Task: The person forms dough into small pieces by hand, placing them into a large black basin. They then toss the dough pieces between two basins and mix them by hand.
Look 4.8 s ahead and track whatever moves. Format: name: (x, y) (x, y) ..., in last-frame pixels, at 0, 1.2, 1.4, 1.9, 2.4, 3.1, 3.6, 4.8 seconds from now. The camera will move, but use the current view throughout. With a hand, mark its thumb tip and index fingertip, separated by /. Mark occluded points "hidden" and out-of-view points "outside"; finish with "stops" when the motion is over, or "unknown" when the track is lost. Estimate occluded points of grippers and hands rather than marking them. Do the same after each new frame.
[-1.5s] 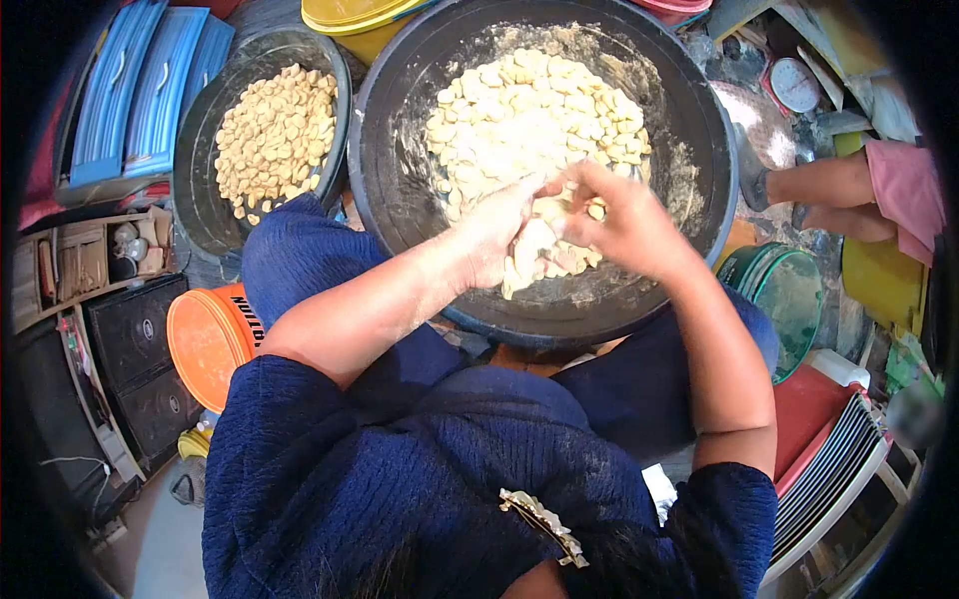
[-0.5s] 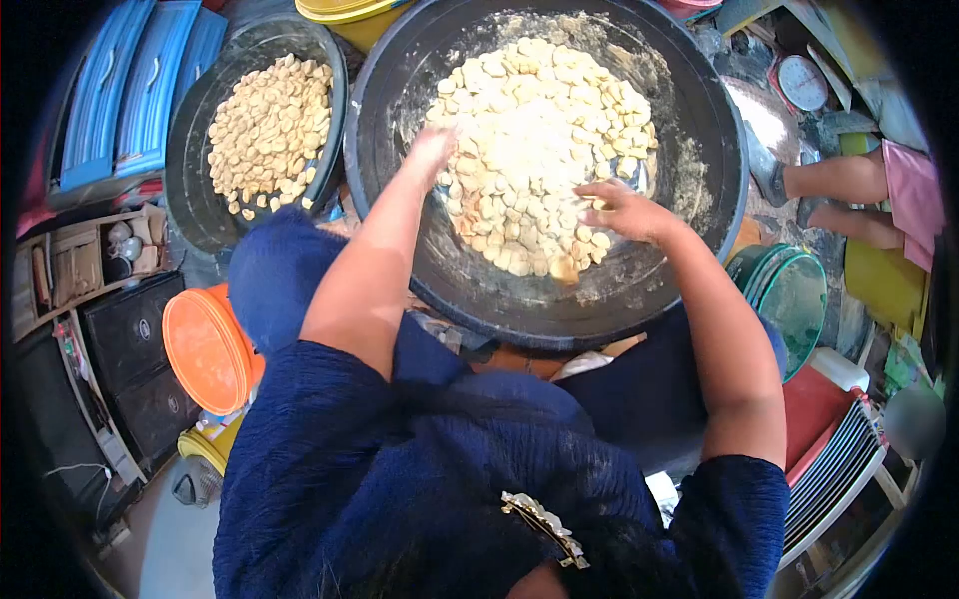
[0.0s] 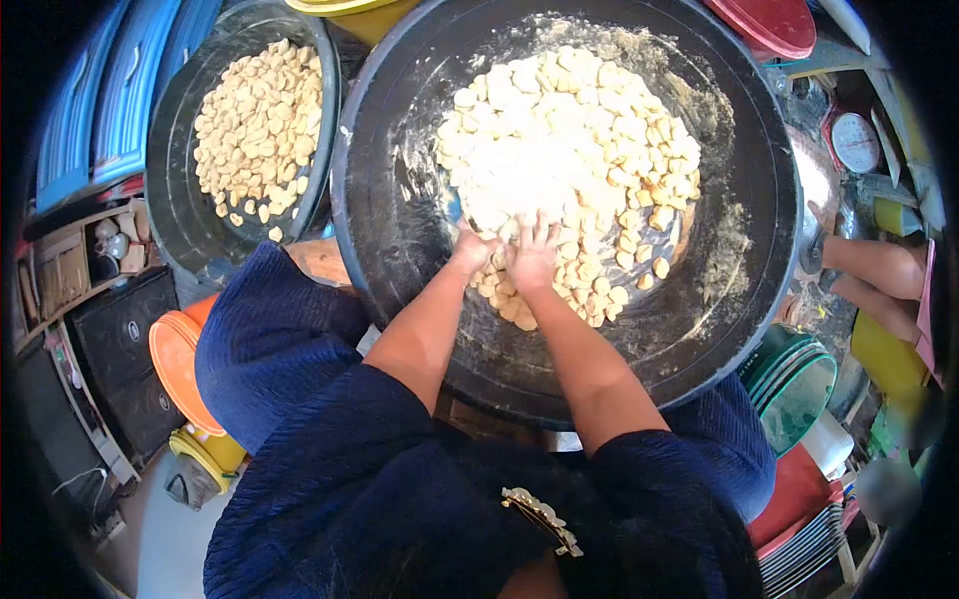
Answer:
lump of pale dough: hidden (551, 238) (543, 247) (502, 199) (509, 220) (521, 256) (525, 248) (539, 214)
left hand: (495, 225)/(477, 212) (543, 233)/(546, 229) (529, 238)/(536, 233) (485, 213)/(479, 205) (462, 165)/(452, 159) (536, 212)/(536, 203) (522, 231)/(531, 221) (536, 209)/(541, 196)
right hand: (523, 235)/(544, 208) (590, 221)/(592, 206) (567, 231)/(563, 218) (513, 208)/(519, 185) (530, 209)/(530, 198) (522, 241)/(535, 194) (544, 260)/(549, 218) (568, 217)/(561, 210)

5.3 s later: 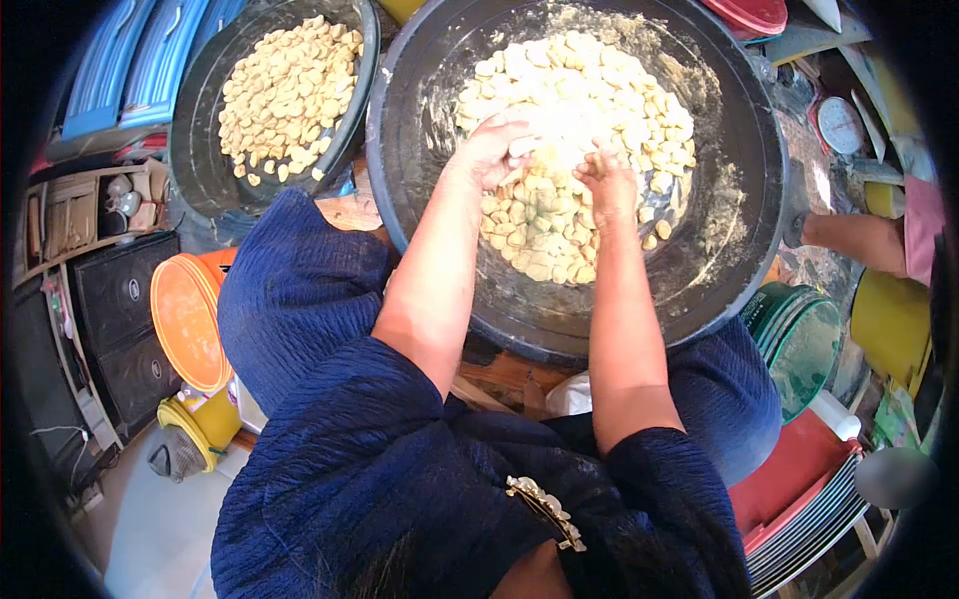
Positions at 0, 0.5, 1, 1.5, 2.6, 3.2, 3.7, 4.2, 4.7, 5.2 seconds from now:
lump of pale dough: (545, 153) (542, 187) (539, 215) hidden (553, 171) (554, 163) (558, 154) (532, 230) (564, 179) (592, 224)
left hand: (530, 119)/(540, 114) (493, 125)/(505, 123) (538, 195)/(544, 201) (523, 192)/(520, 193) (557, 153)/(566, 152) (549, 148)/(552, 146) (551, 149)/(554, 163) (525, 226)/(533, 203) (564, 148)/(578, 145) (604, 190)/(625, 159)
right hand: (590, 146)/(590, 136) (581, 176)/(590, 164) (555, 184)/(553, 180) (567, 198)/(577, 173) (563, 169)/(558, 155) (576, 168)/(575, 155) (582, 158)/(585, 154) (533, 237)/(539, 210) (596, 177)/(591, 153) (712, 255)/(710, 187)

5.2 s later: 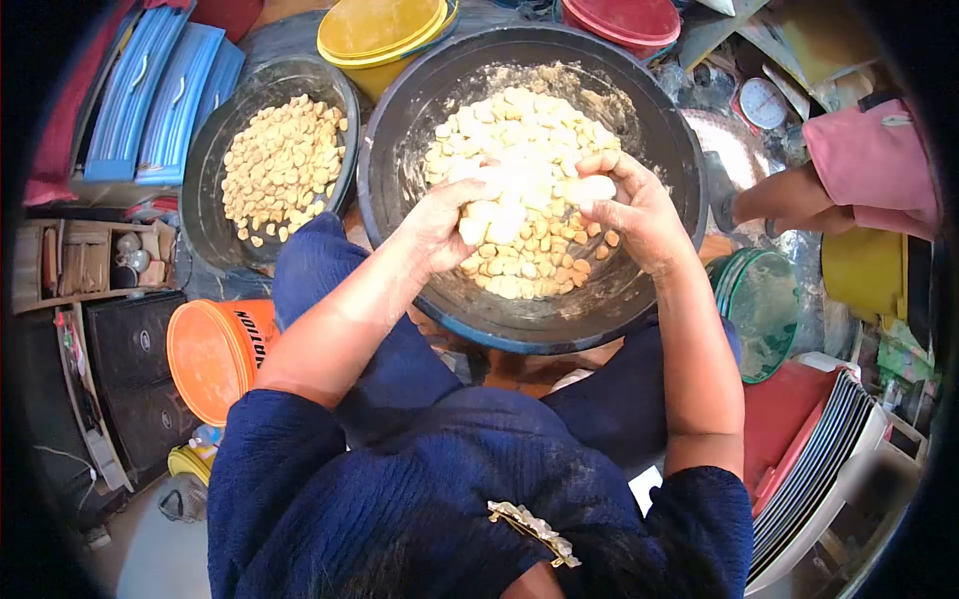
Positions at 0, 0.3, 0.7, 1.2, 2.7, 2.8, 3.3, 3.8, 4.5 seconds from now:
lump of pale dough: (506, 202) (525, 196) (534, 177) (523, 185) (549, 172) (551, 170) (540, 165) (551, 149) hidden
left hand: (506, 179)/(523, 163) (531, 170)/(542, 161) (531, 152)/(538, 144) (534, 154)/(545, 148) (548, 169)/(550, 153) (541, 168)/(544, 150) (524, 138)/(536, 140) (538, 130)/(548, 135) (438, 203)/(439, 211)
right hand: (582, 199)/(576, 163) (581, 182)/(580, 155) (570, 183)/(567, 142) (567, 173)/(550, 139) (562, 174)/(575, 153) (576, 138)/(594, 130) (552, 168)/(550, 140) (565, 136)/(560, 129) (507, 204)/(533, 190)

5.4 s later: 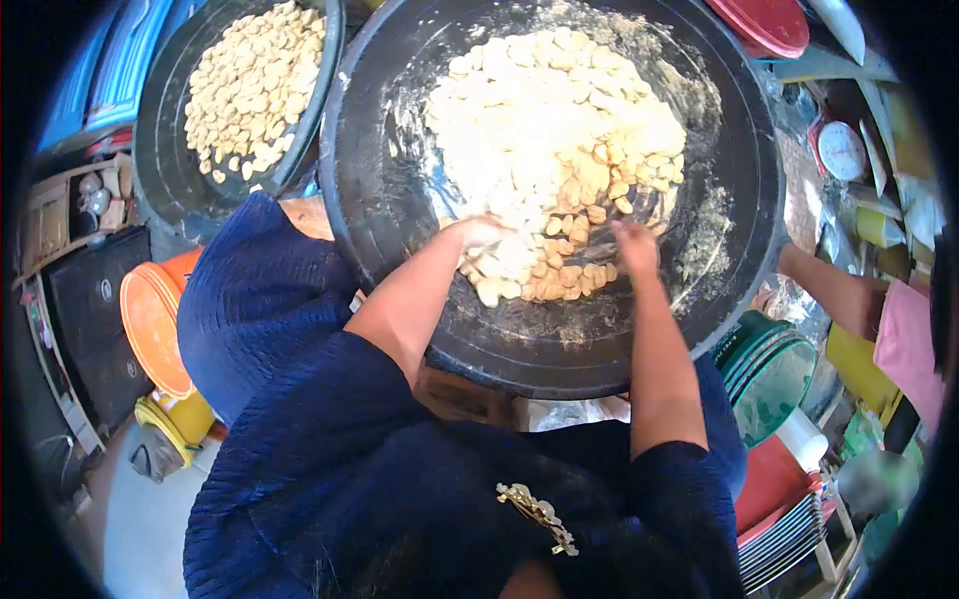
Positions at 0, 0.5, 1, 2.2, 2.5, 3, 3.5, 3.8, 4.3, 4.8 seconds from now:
handful of small dough pieces: (506, 264) (472, 261) (514, 252) (524, 259) (528, 256) (502, 280) (524, 268) (478, 264) (497, 282) (499, 276)
left hand: (514, 221)/(507, 226) (481, 195)/(486, 201) (517, 179)/(510, 151) (501, 224)/(469, 199) (485, 193)/(482, 203) (518, 232)/(520, 238) (490, 210)/(473, 205) (483, 208)/(481, 196) (503, 263)/(495, 255) (489, 286)/(497, 228)
right hand: (608, 225)/(610, 225) (505, 219)/(489, 224) (561, 183)/(595, 172) (541, 253)/(550, 225) (581, 230)/(576, 239) (588, 194)/(589, 193) (588, 235)/(595, 245) (509, 235)/(512, 245) (515, 257)/(523, 254) (500, 273)/(503, 249)

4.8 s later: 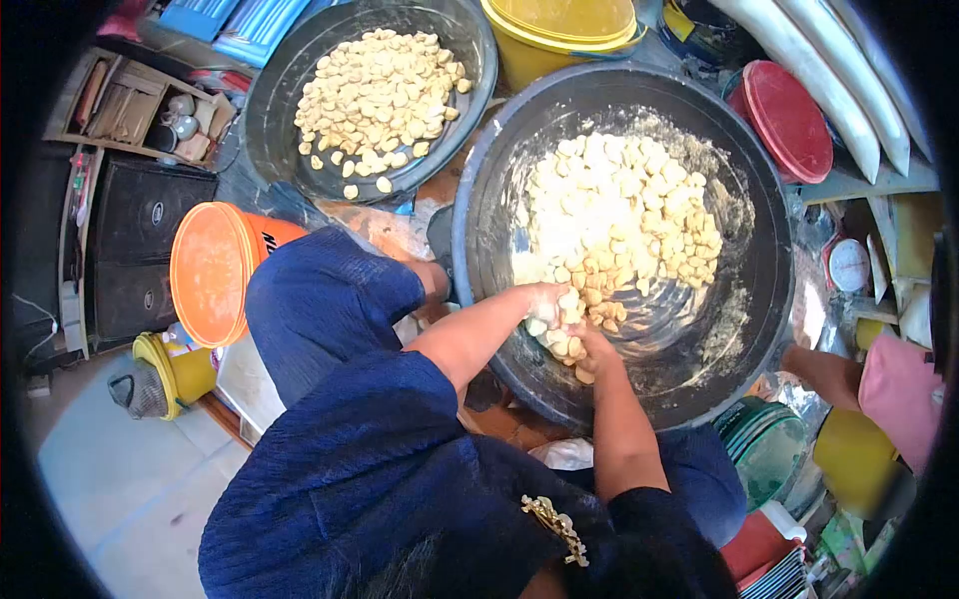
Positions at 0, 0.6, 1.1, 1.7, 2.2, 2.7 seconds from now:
handful of small dough pieces: (563, 326) (362, 36) hidden hidden hidden hidden
handful of small dough pieces: hidden hidden (553, 280) (550, 319) (560, 331) (565, 328)
left hand: (554, 333)/(566, 289) (309, 35)/(321, 36) (560, 203)/(547, 189) (568, 279)/(563, 279) (555, 332)/(549, 319) (553, 316)/(560, 300)
right hand: (564, 325)/(565, 308) outside/(481, 1) (544, 296)/(569, 269) (549, 303)/(566, 289) (564, 335)/(571, 306) (562, 317)/(572, 297)

